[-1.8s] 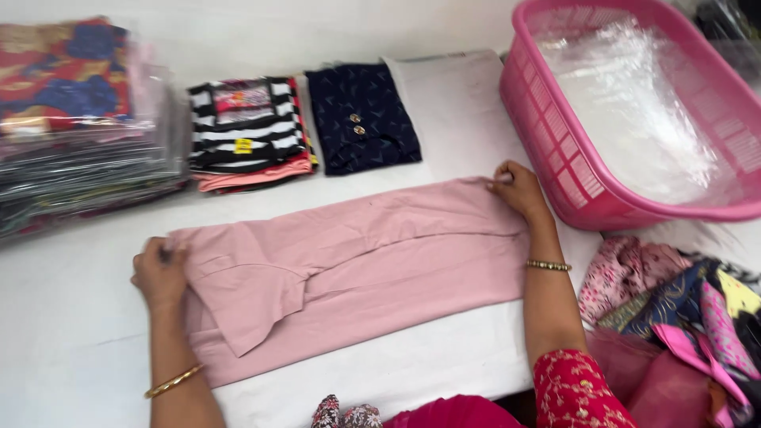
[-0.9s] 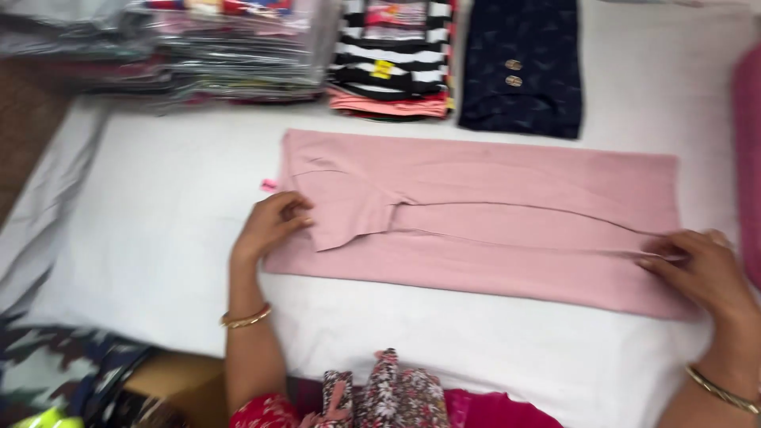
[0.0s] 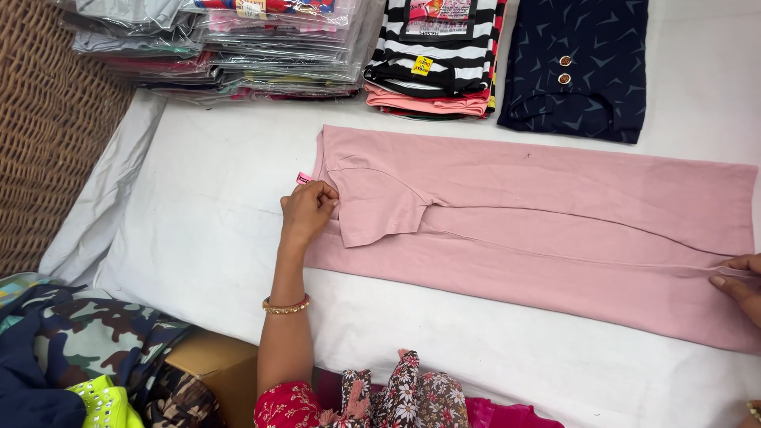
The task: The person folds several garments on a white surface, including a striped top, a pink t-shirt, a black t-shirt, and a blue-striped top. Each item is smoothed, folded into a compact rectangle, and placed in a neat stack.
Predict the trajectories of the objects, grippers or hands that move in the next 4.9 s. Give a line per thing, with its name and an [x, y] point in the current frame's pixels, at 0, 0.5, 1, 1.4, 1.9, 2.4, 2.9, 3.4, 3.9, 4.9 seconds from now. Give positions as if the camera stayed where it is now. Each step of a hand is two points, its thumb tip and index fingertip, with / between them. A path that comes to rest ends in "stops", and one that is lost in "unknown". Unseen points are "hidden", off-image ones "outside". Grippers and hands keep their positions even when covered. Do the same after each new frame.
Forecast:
pink t-shirt: [523, 232] [523, 232] [523, 232] [515, 231] [520, 231] [523, 226] [519, 227] [514, 228] [488, 216] [502, 218]
left hand: [335, 206]/[333, 198] [338, 200]/[331, 200] [332, 199]/[330, 180] [378, 239]/[386, 211] [365, 164]/[376, 162] [380, 160]/[389, 158] [378, 158]/[387, 159] [361, 236]/[376, 229] [341, 171]/[315, 133] [334, 160]/[299, 121]
right hand: [712, 277]/[719, 274] [712, 271]/[721, 278] [716, 263]/[735, 259] [713, 259]/[733, 242] [667, 246]/[667, 240] [365, 185]/[369, 171] [366, 172]/[366, 156] [464, 279]/[454, 273] [721, 214]/[714, 196] [684, 232]/[674, 213]

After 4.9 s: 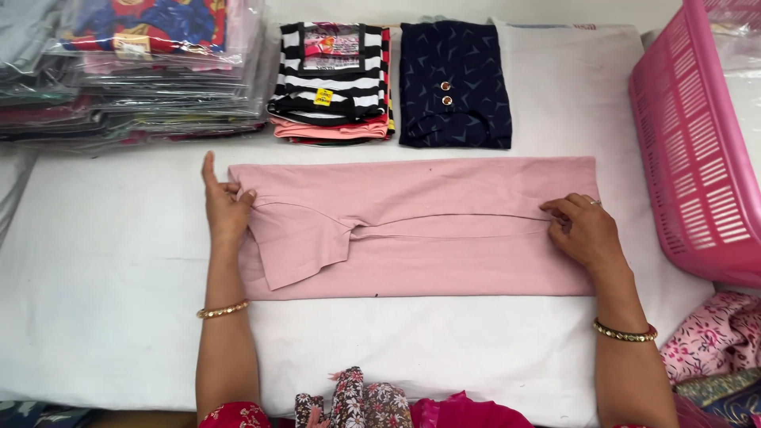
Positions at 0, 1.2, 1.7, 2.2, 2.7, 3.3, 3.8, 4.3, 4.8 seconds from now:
pink t-shirt: [416, 228] [402, 227] [407, 224] [358, 233] [361, 232] [380, 229] [396, 227] [393, 231] [389, 229]
left hand: [251, 191]/[209, 154] [352, 218]/[349, 182] [362, 213]/[357, 180] [416, 190]/[442, 185] [454, 236]/[451, 193] [519, 220]/[521, 164] [538, 232]/[539, 177] [528, 177]/[531, 174] [533, 156]/[544, 148]
right hand: [555, 222]/[546, 208] [581, 216]/[600, 189] [577, 208]/[595, 179] [454, 217]/[450, 171] [517, 210]/[518, 193] [608, 180]/[610, 172] [658, 172]/[660, 167] [520, 282]/[508, 242] [547, 279]/[539, 271]

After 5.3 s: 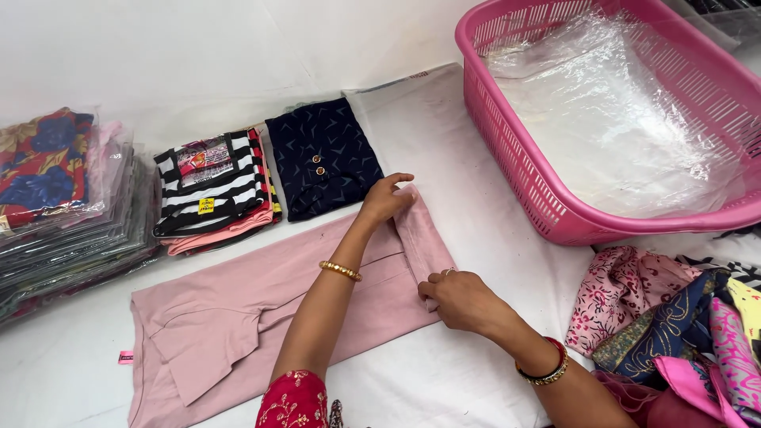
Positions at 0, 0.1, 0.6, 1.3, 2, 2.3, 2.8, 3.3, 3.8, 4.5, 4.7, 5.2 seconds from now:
pink t-shirt: [288, 307] [287, 306] [296, 309] [271, 320] [260, 314] [259, 313] [221, 328] [214, 343] [212, 341] [214, 392] [249, 324] [291, 325]
left hand: [408, 199]/[414, 175] [412, 198]/[417, 173] [429, 241]/[431, 212] [389, 277]/[392, 253] [337, 318]/[328, 279] [346, 317]/[336, 299] [236, 373]/[231, 342] outside/[93, 423] [135, 425]/[89, 405] outside [59, 341]/[50, 317] outside/[214, 402]
right hand: [442, 304]/[430, 299] [441, 303]/[430, 299] [439, 266]/[439, 257] [396, 275]/[389, 236] [353, 217]/[327, 221] [342, 216]/[335, 216] [234, 226]/[220, 215] [122, 300]/[109, 291] [129, 307]/[106, 297] [253, 284]/[238, 268] [301, 239]/[293, 223] [400, 403]/[367, 374]

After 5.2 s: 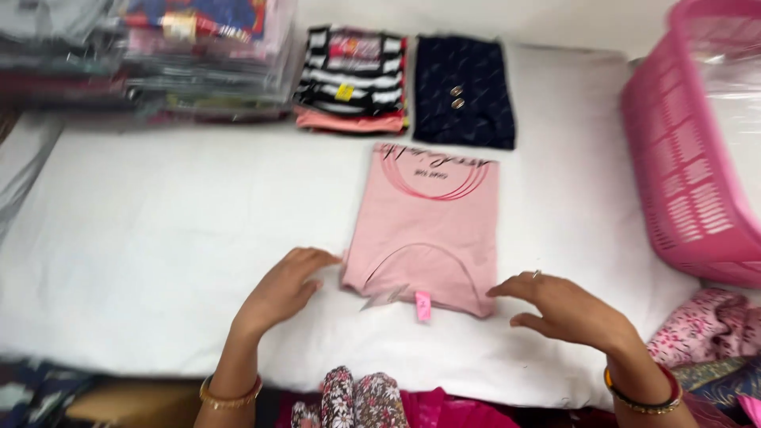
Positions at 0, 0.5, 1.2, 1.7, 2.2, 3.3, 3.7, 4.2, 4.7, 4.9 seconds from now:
pink t-shirt: [426, 226] [419, 231] [422, 227] [423, 230] [422, 240] [428, 230] [423, 234] [429, 233] [488, 273] [521, 221]
left hand: [321, 285]/[342, 263] [344, 264]/[339, 258] [351, 247]/[353, 238] [357, 251]/[355, 232] [410, 213]/[411, 180] [372, 247]/[372, 207] [369, 275]/[368, 229] [371, 273]/[383, 243] [413, 265]/[423, 216] [467, 202]/[476, 167]
right hand: [513, 327]/[484, 293] [361, 267]/[345, 261] [377, 262]/[358, 253] [499, 236]/[494, 225] [454, 214]/[454, 179] [476, 260]/[483, 218] [471, 292]/[469, 255] [482, 280]/[465, 270] [572, 271]/[568, 257] [627, 182]/[615, 177]

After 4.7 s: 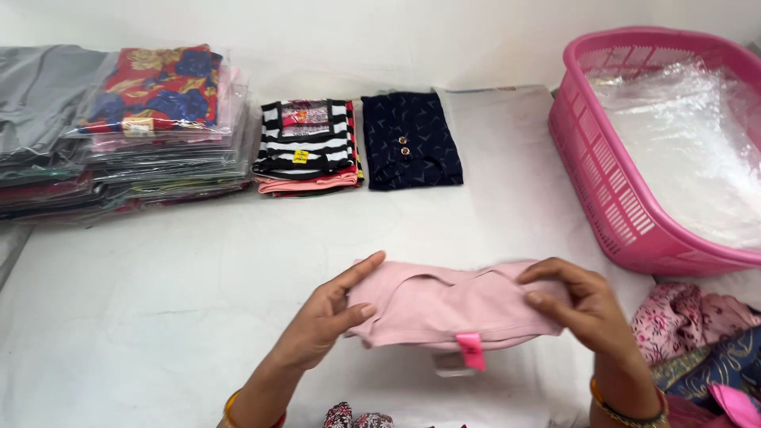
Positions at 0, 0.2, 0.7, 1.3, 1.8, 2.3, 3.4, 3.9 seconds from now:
pink t-shirt: [452, 304] [480, 250] [517, 101] [501, 140] [503, 143] [498, 138] [494, 137] [489, 140]
left hand: [377, 306]/[384, 257] [423, 239]/[430, 205] [472, 141]/[469, 116] [469, 180]/[467, 157] [473, 190]/[472, 171] [463, 196]/[467, 180] [475, 195]/[475, 170] [473, 195]/[470, 172]
right hand: [529, 293]/[524, 280] [565, 204]/[554, 201] [579, 107]/[577, 102] [558, 149]/[556, 149] [549, 165]/[556, 151] [550, 161]/[551, 144] [534, 112]/[540, 92] [518, 105]/[530, 94]

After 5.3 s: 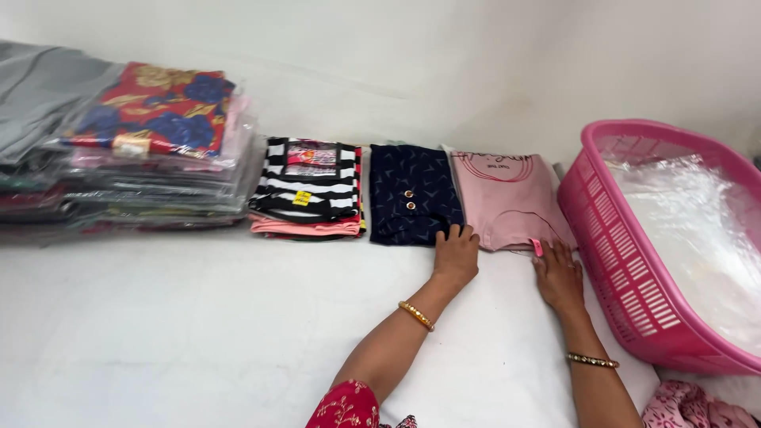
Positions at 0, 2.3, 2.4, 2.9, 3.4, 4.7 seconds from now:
black t-shirt: hidden hidden hidden [386, 378] [353, 322] [212, 312]
blue and black striped top: hidden hidden hidden [476, 407] [438, 366] outside
right hand: [534, 257]/[543, 237] [515, 272]/[524, 250] [518, 272]/[526, 250] [530, 273]/[538, 252] [424, 323]/[421, 297] [408, 354]/[403, 346]

